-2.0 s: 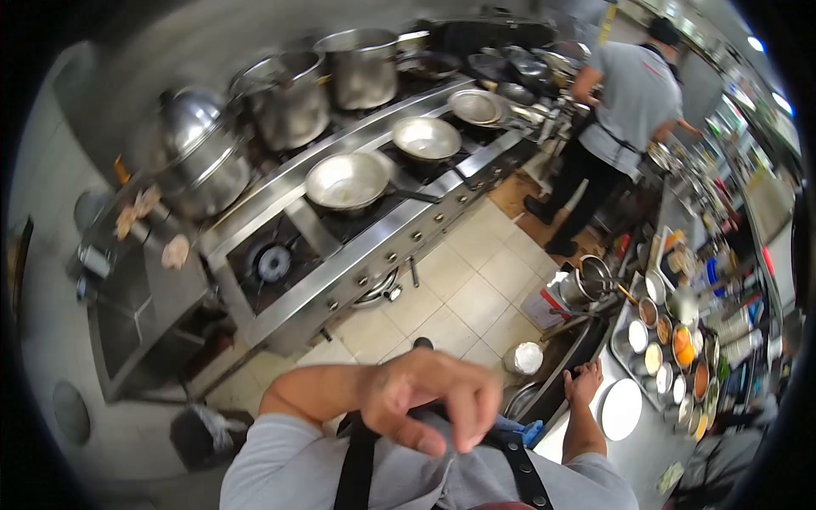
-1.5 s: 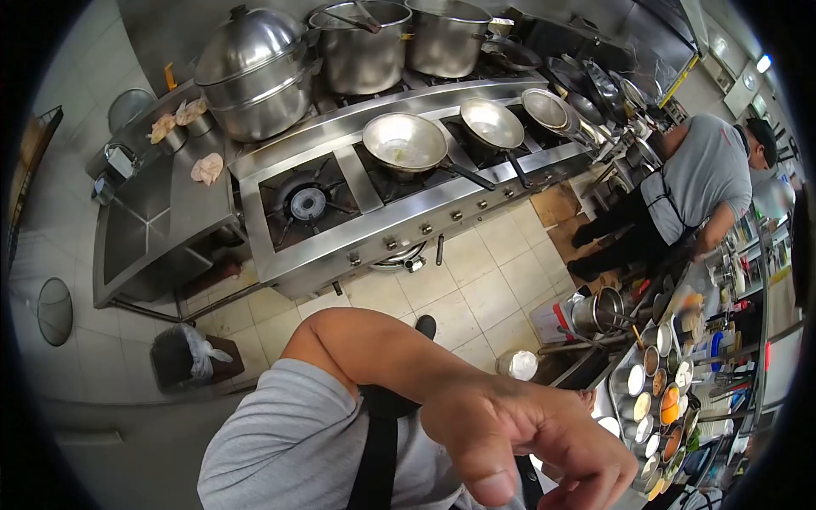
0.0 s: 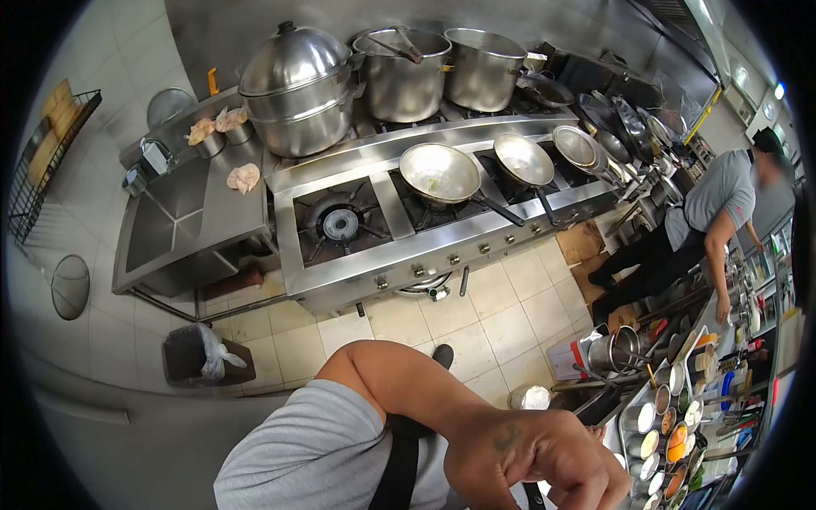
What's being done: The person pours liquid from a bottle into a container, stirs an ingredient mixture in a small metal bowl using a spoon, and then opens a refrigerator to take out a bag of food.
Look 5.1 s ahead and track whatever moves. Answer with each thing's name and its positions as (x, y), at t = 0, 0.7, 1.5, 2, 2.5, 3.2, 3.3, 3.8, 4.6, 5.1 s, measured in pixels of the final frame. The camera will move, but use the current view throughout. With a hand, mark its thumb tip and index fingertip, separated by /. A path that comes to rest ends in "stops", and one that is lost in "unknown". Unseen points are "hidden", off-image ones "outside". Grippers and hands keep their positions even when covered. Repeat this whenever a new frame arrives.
left hand: outside (535, 276)/(533, 280) (398, 366)/(390, 360) (357, 370)/(356, 370) (360, 371)/(357, 369) (364, 371)/(362, 372) (364, 370)/(361, 371) (361, 368)/(357, 370) (359, 375)/(356, 378) (362, 379)/(363, 379)

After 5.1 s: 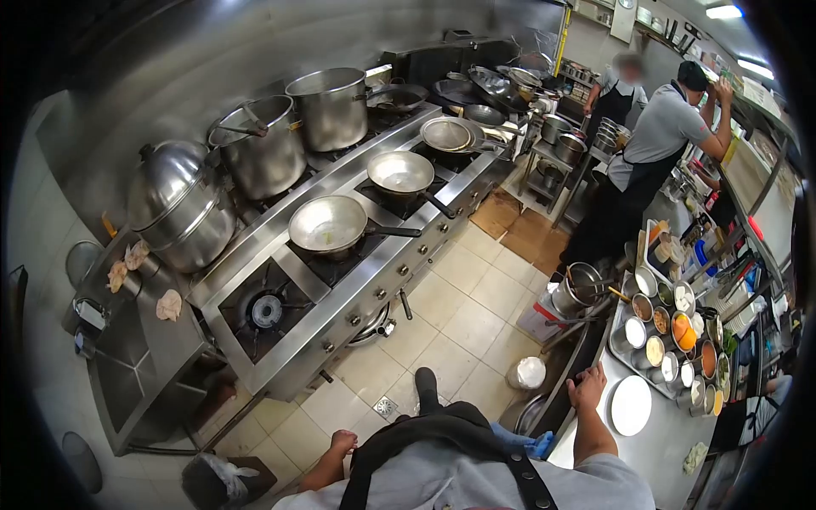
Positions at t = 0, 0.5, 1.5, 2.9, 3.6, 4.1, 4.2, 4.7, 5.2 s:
left hand: (356, 437)/(356, 436) (358, 438)/(358, 439) (352, 430)/(349, 430) (424, 415)/(421, 426) (411, 411)/(417, 410) (465, 351)/(463, 360) (471, 339)/(469, 346) (548, 301)/(544, 308) (654, 229)/(653, 235)
right hand: (569, 385)/(578, 380) (570, 384)/(579, 380) (570, 383)/(580, 379) (572, 383)/(579, 379) (573, 383)/(580, 377) (575, 380)/(584, 375) (575, 380)/(583, 375) (581, 373)/(593, 366) (591, 375)/(602, 370)

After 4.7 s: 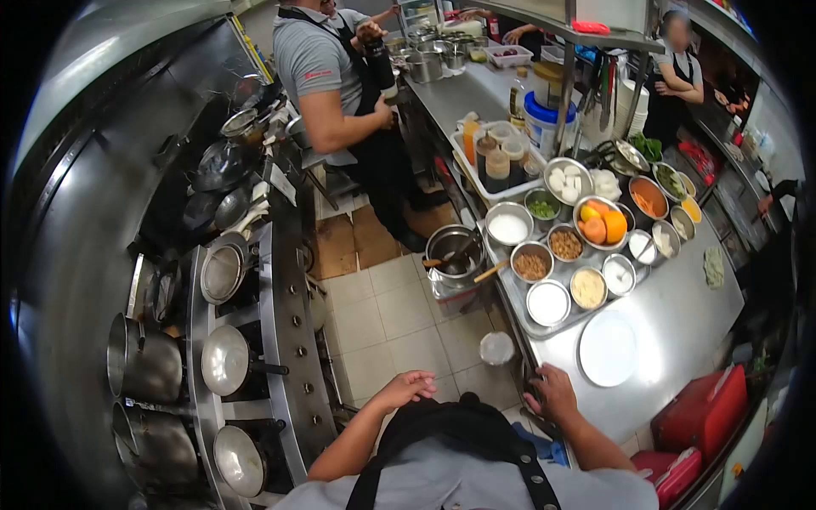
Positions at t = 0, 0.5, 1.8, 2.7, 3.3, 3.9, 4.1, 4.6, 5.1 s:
large soy sauce bottle with yellow flip cap: (518, 99) (518, 99) (500, 72) (377, 310) (381, 444) outside outside (387, 505) (373, 489)
translucent squeeze bottle cap: (498, 162) (498, 162) (498, 162) (498, 162) (498, 162) (498, 162) (498, 162) (498, 162) (489, 147)
left hand: (428, 378)/(432, 377) (461, 182)/(467, 183) (502, 74)/(500, 77) (382, 318)/(379, 318) (391, 454)/(392, 452) (412, 508)/(410, 504) outside/(411, 506) (386, 495)/(383, 493) (377, 497)/(375, 499)
right hand: (528, 397)/(533, 383) (540, 380)/(548, 369) (546, 383)/(561, 370) (538, 377)/(560, 367) (544, 384)/(558, 375) (543, 386)/(552, 378) (532, 381)/(541, 374) (492, 201)/(510, 189) (487, 169)/(508, 152)

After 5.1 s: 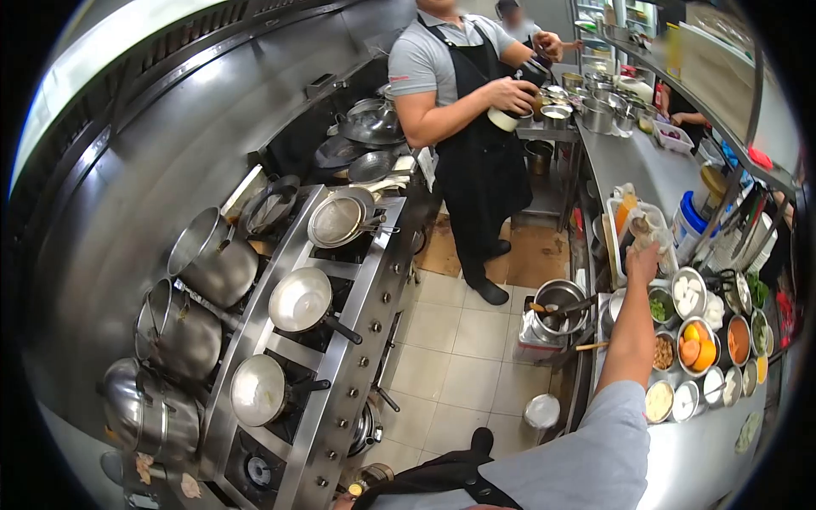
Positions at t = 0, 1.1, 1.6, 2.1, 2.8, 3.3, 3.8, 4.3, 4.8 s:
large soy sauce bottle with yellow flip cap: (369, 481) outside hidden hidden hidden hidden hidden hidden hidden
squeeze bottle of dark sauce: (636, 246) outside outside outside outside outside outside (606, 484) (615, 473)
translucent squeeze bottle cap: (641, 231) outside outside outside outside outside outside (614, 485) (627, 475)
round white plate: (642, 462) (642, 462) (642, 462) (642, 462) (680, 465) (698, 468) stops
left hand: (364, 487)/(361, 487) outside outside outside (640, 497)/(634, 493) outside/(595, 496) outside/(588, 509) (615, 490)/(609, 471) outside/(608, 507)
right hand: (632, 250)/(655, 243) outside outside outside/(638, 489) (662, 500)/(680, 483) outside/(681, 477) (661, 498)/(704, 463) (689, 477)/(705, 453) unknown

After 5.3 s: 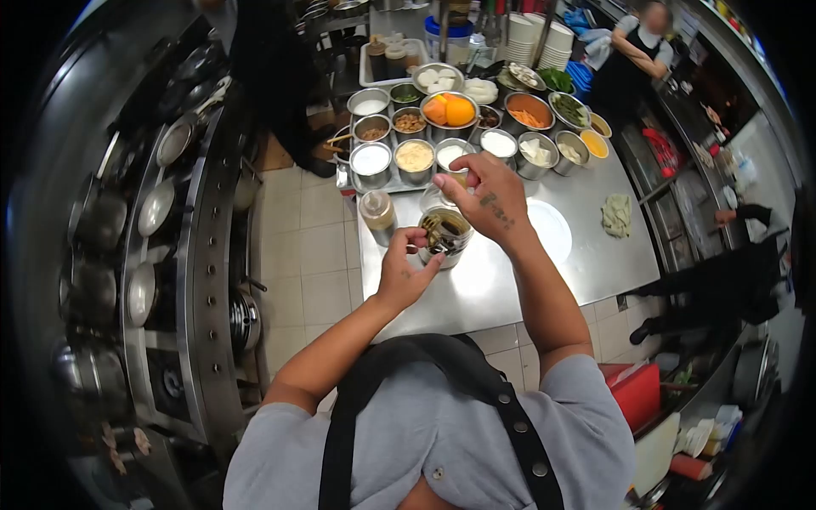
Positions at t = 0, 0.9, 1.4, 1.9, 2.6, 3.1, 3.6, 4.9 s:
large soy sauce bottle with yellow flip cap: (445, 227) (436, 220) (430, 228) (423, 230) (436, 228) (463, 199) stops
squeeze bottle of dark sauce: (379, 218) (379, 218) (379, 218) (380, 215) (379, 220) (384, 239) (386, 252) hidden
translucent squeeze bottle cap: (375, 207) (375, 207) (375, 207) (379, 207) (378, 213) (384, 233) (379, 248) hidden
left hand: (442, 258)/(423, 233) (475, 244)/(430, 185) (382, 239)/(348, 208) (395, 233)/(376, 201) (394, 239)/(374, 207) (401, 257)/(381, 226) (402, 263)/(391, 238) (410, 275)/(407, 239)
right hand: (439, 181)/(458, 173) (433, 176)/(456, 178) (388, 259)/(401, 256) (435, 186)/(463, 182) (431, 225)/(480, 197) (391, 253)/(415, 219) (362, 255)/(390, 237) (397, 252)/(399, 224)

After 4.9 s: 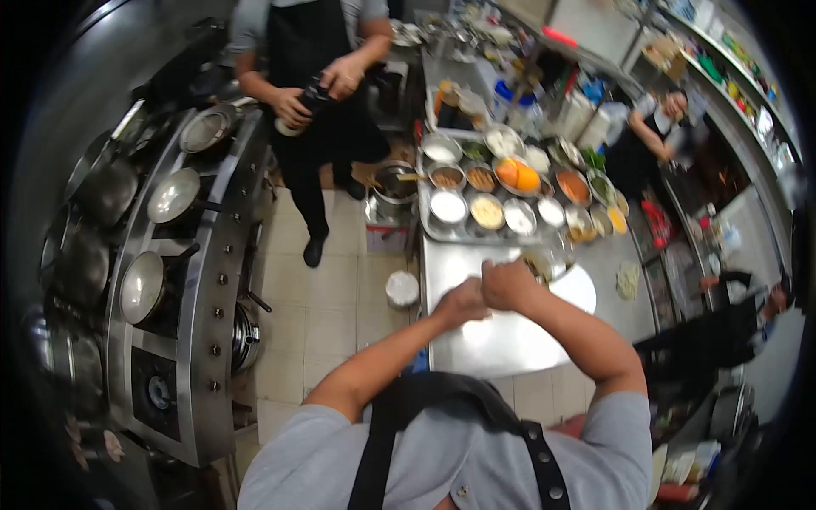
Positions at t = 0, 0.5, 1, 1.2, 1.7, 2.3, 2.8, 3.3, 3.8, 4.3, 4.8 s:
large soy sauce bottle with yellow flip cap: (542, 261) (542, 261) (542, 261) (542, 261) (542, 261) (547, 259) (563, 247) (554, 270) (540, 289) (547, 296) (547, 284)
squeeze bottle of dark sauce: hidden (475, 293) (475, 293) (481, 287) (472, 271) stops
translucent squeeze bottle cap: hidden (487, 288) (494, 288) (525, 279) (513, 318) (506, 326) stops
left hand: (487, 320)/(486, 287) (493, 311)/(487, 279) (493, 310)/(486, 279) (497, 306)/(488, 273) (492, 290)/(478, 260) (487, 282)/(475, 237) (577, 220)/(575, 201) (558, 240)/(567, 225) (478, 240)/(483, 208) (384, 280)/(379, 273) (327, 348)/(322, 353)
right hand: (489, 298)/(490, 273) (478, 290)/(484, 267) (497, 289)/(481, 273) (518, 294)/(512, 263) (499, 333)/(515, 310) (558, 263)/(558, 263) (552, 246)/(559, 249) (544, 269)/(558, 279) (526, 282)/(543, 294) (516, 283)/(539, 288) (513, 277)/(537, 281)

